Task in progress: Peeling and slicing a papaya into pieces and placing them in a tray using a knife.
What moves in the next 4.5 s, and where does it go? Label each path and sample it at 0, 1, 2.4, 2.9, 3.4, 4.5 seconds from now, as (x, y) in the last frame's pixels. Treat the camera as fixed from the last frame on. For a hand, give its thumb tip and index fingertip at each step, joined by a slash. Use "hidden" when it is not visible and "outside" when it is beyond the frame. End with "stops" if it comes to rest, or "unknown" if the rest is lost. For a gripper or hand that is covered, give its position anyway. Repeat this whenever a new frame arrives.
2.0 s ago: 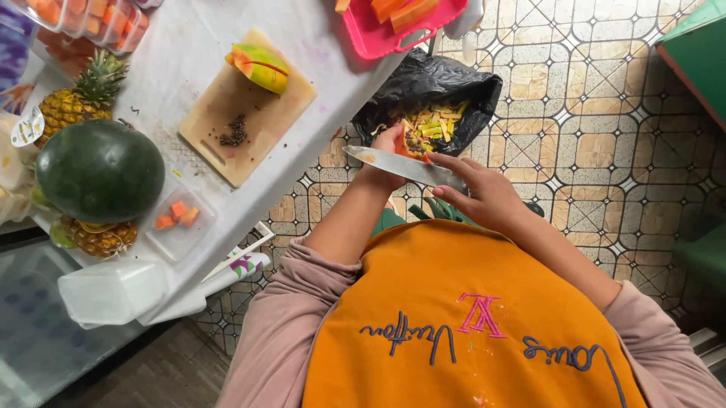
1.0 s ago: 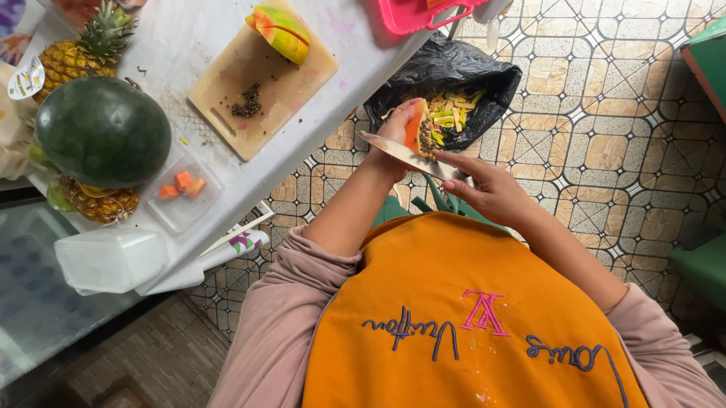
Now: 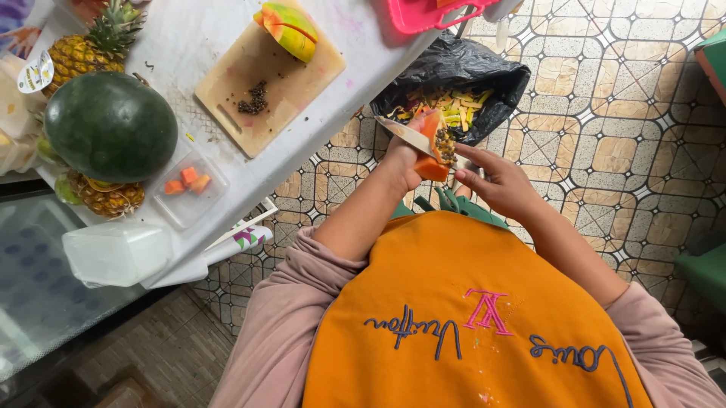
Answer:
large kitchen knife: (433, 151) (461, 122) (426, 156) (428, 157) (431, 149) (448, 131)
papaya wedge: (432, 146) (430, 144) (424, 130) (427, 128) (432, 139) (428, 165)
left hand: (420, 118)/(435, 110) (433, 116)/(443, 128) (411, 103)/(413, 103) (411, 101)/(416, 100) (418, 110)/(427, 106) (430, 129)/(440, 128)
right hand: (455, 172)/(454, 145) (471, 126)/(463, 122) (444, 177)/(436, 139) (446, 177)/(440, 141) (445, 172)/(442, 137) (458, 146)/(444, 125)

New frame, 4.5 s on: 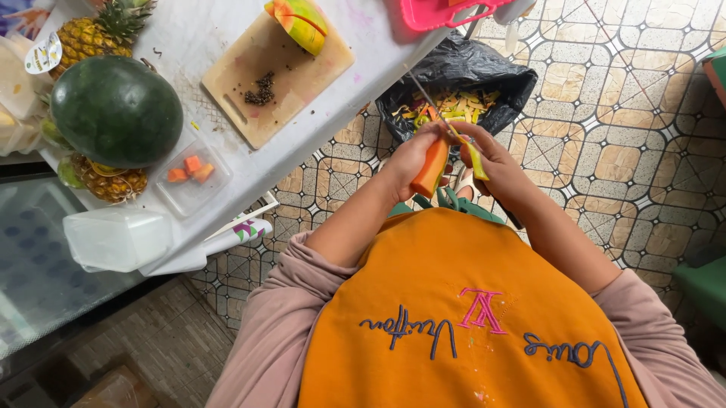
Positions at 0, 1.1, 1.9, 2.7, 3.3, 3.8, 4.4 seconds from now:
large kitchen knife: (453, 130) (473, 103) (426, 145) (437, 129) (457, 110) (475, 115) (435, 130)
papaya wedge: (431, 164) (418, 128) (433, 112) (443, 135) (449, 154) (445, 155) (410, 134)
left hand: (435, 128)/(444, 128) (414, 97)/(423, 109) (415, 80)/(430, 74) (425, 96)/(449, 91) (450, 109)/(466, 108) (447, 114)/(467, 108) (404, 103)/(414, 99)
right hand: (462, 145)/(450, 124) (486, 136)/(488, 102) (453, 173)/(448, 134) (458, 159)/(457, 116) (465, 139)/(467, 112) (480, 124)/(467, 116) (456, 152)/(446, 128)

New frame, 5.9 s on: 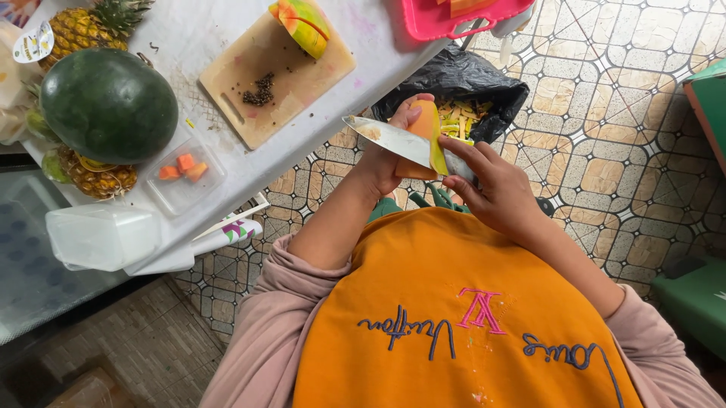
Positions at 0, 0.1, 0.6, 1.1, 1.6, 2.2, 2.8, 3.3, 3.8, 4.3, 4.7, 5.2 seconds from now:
large kitchen knife: (420, 150) (420, 147) (437, 128) (467, 139) (543, 136) (606, 204) (529, 129) (564, 153) (549, 148) (429, 146) (441, 150) (442, 150)
papaya wedge: (422, 139) (422, 143) (425, 154) (407, 159) (464, 60) outside outside stops
papaya wedge: hidden hidden hidden hidden hidden hidden (304, 32) (297, 32) (293, 78) (423, 105) (439, 122) (440, 128)
left hand: (415, 107)/(426, 97) (415, 107)/(429, 98) (424, 114)/(445, 107) (410, 124)/(431, 127) (465, 88)/(471, 54) (491, 0)/outside (325, 23)/(291, 49) (313, 36)/(293, 41) (288, 77)/(287, 88) (403, 85)/(413, 90) (424, 100)/(430, 107) (437, 105)/(439, 104)
right hand: (448, 177)/(441, 136) (449, 174)/(443, 134) (459, 156)/(458, 115) (479, 131)/(461, 137) (558, 133)/(521, 136) (622, 210)/(582, 201) (539, 130)/(508, 133) (576, 158)/(543, 155) (559, 147)/(534, 147) (449, 171)/(451, 121) (457, 176)/(458, 131) (461, 179)/(461, 140)

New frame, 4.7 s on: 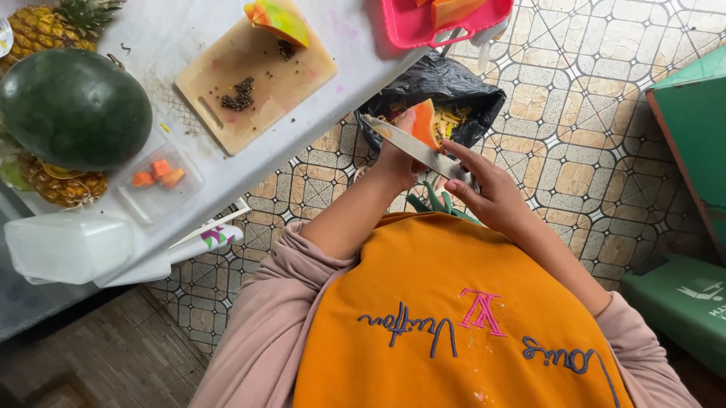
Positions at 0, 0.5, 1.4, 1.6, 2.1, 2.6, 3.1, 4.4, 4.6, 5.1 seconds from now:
large kitchen knife: (428, 155) (428, 155) (446, 127) (459, 145) (443, 158) (417, 153) (414, 144) (440, 129) (442, 124) (467, 126)
papaya wedge: (424, 127) (425, 133) (428, 152) (417, 149) (413, 129) (411, 121) (416, 127) (425, 162) (426, 165) (406, 152)
left hand: (409, 104)/(415, 112) (423, 110)/(424, 109) (416, 130)/(425, 126) (409, 127)/(419, 120) (401, 94)/(415, 99) (392, 96)/(408, 99) (396, 96)/(416, 98) (427, 120)/(444, 127) (428, 125)/(441, 129) (403, 117)/(413, 113)
right hand: (444, 181)/(444, 136) (447, 183)/(447, 145) (454, 148)/(449, 127) (465, 135)/(452, 136) (453, 169)/(436, 144) (433, 178)/(427, 143) (431, 172)/(429, 137) (446, 148)/(441, 123) (445, 137)/(438, 125) (468, 120)/(452, 125)

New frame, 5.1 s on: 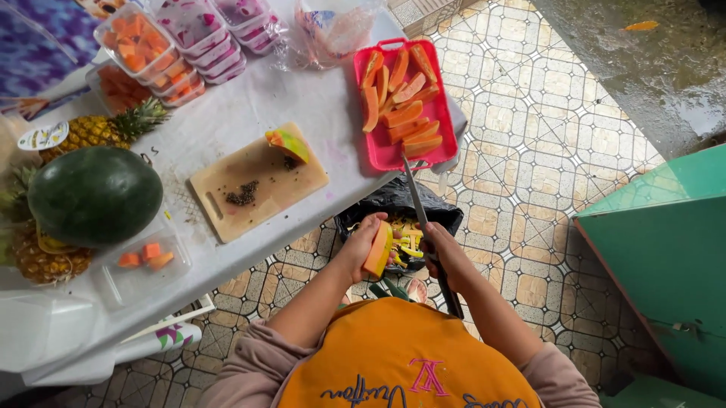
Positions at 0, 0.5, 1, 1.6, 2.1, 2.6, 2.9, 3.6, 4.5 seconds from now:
large kitchen knife: (427, 229) (384, 262) (380, 264) (374, 255) (377, 245) (380, 241) (382, 237) (385, 224) (392, 224)
papaya wedge: (379, 248) (390, 232) (385, 232) (386, 226) (386, 232) (387, 238) (387, 243) (392, 252) (391, 254)
left hand: (377, 220)/(385, 218) (381, 205)/(393, 211) (371, 207)/(384, 209) (367, 200)/(381, 200) (368, 204)/(381, 203) (369, 208)/(386, 209) (371, 210)/(389, 212) (380, 215)/(395, 220) (397, 264)/(408, 218)
right hand: (426, 224)/(415, 228) (398, 278)/(390, 245) (396, 282)/(388, 248) (392, 277)/(390, 242) (393, 268)/(392, 235) (396, 265)/(396, 231) (400, 261)/(398, 230) (402, 251)/(403, 231) (405, 247)/(410, 215)

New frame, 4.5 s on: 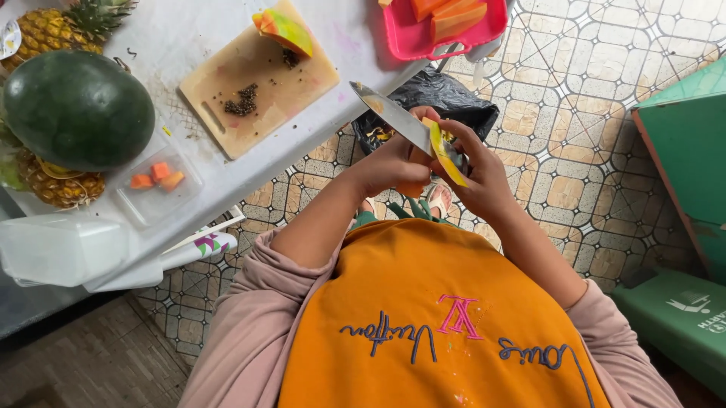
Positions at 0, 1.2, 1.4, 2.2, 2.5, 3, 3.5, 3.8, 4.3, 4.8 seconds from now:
large kitchen knife: (419, 134) (567, 185) (590, 214) (514, 162) (463, 147) (438, 176) (430, 185) (423, 177) (426, 151) (451, 150)
papaya wedge: (416, 170) (483, 29) (481, 19) (450, 20) stops
papaya wedge: hidden hidden hidden hidden (259, 25) (257, 28) (228, 48) (224, 73) (394, 111) (436, 125)
left hand: (423, 182)/(439, 124) (477, 49)/(479, 24) (470, 34)/(479, 7) (234, 23)/outside (265, 51)/(259, 2) (262, 45)/(257, 14) (234, 49)/(238, 37) (194, 40)/(238, 49) (397, 92)/(404, 94) (435, 105)/(435, 100)
right hand: (435, 162)/(442, 121) (571, 187)/(548, 180) (590, 226)/(561, 221) (516, 169)/(501, 175) (462, 159)/(452, 162) (432, 191)/(431, 188) (426, 196)/(424, 193) (422, 191)/(418, 185) (438, 181)/(446, 154) (466, 177)/(467, 141)

